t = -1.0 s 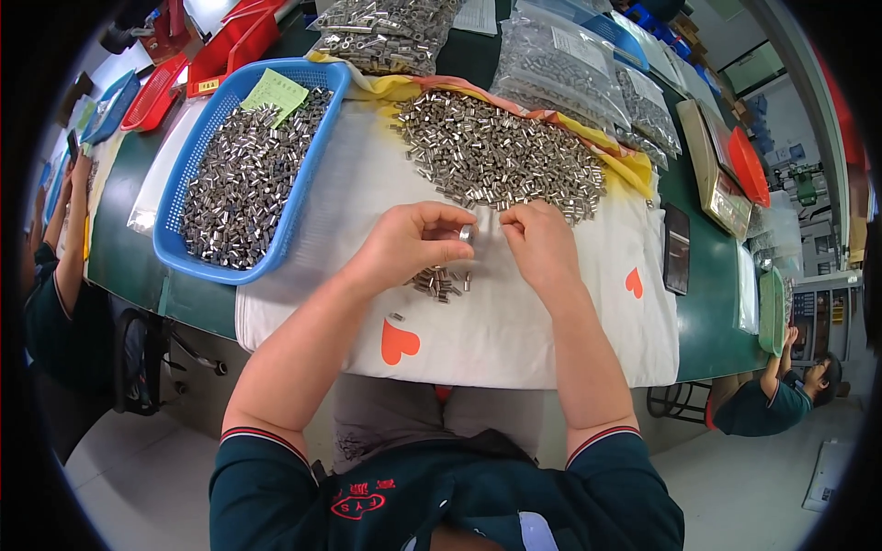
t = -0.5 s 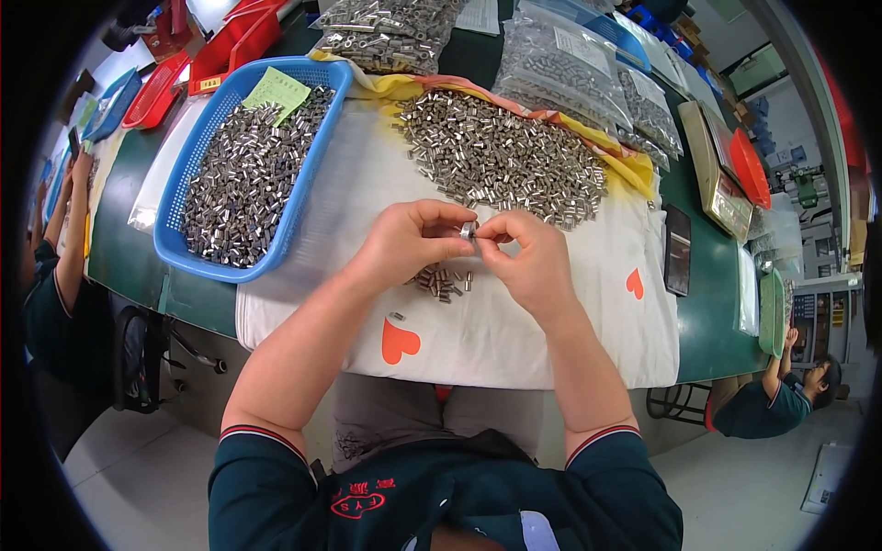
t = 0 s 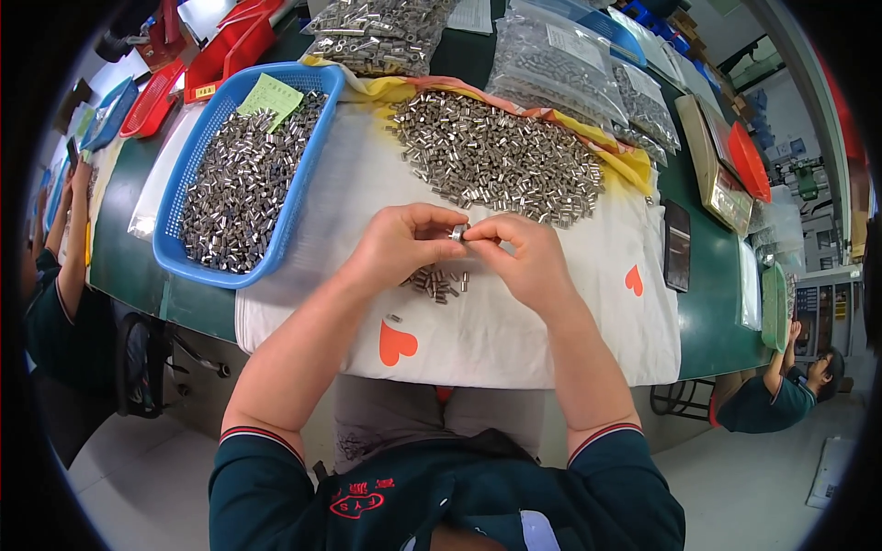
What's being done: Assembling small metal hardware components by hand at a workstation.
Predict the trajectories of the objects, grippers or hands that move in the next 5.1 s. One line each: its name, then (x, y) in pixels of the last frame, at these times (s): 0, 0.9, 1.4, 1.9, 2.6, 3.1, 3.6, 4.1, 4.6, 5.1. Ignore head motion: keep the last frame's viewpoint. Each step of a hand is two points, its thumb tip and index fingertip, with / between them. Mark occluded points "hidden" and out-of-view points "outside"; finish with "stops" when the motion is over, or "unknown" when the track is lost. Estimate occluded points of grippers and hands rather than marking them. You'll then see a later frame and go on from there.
shiny metal ring: (458, 233) (466, 233) (460, 227) (462, 234) (471, 250) (458, 226) (458, 227) (471, 260) (456, 229) (451, 225)
small metal sleeve: hidden hidden hidden hidden (473, 210) (477, 218) (464, 231) hidden hidden hidden
left hand: (456, 249)/(458, 220) (464, 247)/(468, 221) (458, 242)/(460, 212) (462, 250)/(466, 220) (469, 270)/(474, 242) (458, 242)/(463, 215) (456, 241)/(458, 214) (467, 273)/(474, 244) (457, 244)/(463, 218) (447, 238)/(452, 210)
right hand: (480, 242)/(479, 234) (483, 226)/(483, 220) (477, 237)/(478, 229) (478, 242)/(477, 237) (488, 216)/(487, 214) (484, 222)/(482, 215) (474, 236)/(475, 229) (489, 227)/(490, 221) (472, 215)/(472, 214) (468, 237)/(466, 229)

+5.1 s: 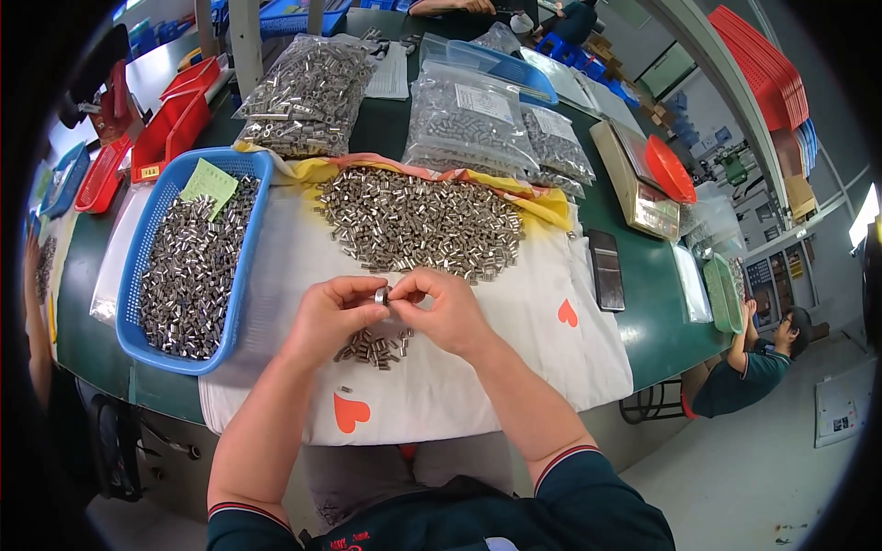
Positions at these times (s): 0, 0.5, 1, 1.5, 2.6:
shiny metal ring: (382, 296) (386, 305) (404, 333) (394, 316) (397, 317)
small metal sleeve: hidden hidden (375, 268) (382, 283) (410, 305)
left hand: (380, 309)/(381, 282) (386, 317)/(386, 292) (404, 351)/(407, 324) (396, 332)/(400, 308) (399, 334)/(403, 307)
right hand: (398, 306)/(395, 298) (400, 314)/(400, 303) (386, 273)/(389, 269) (393, 280)/(394, 276) (411, 314)/(410, 293)

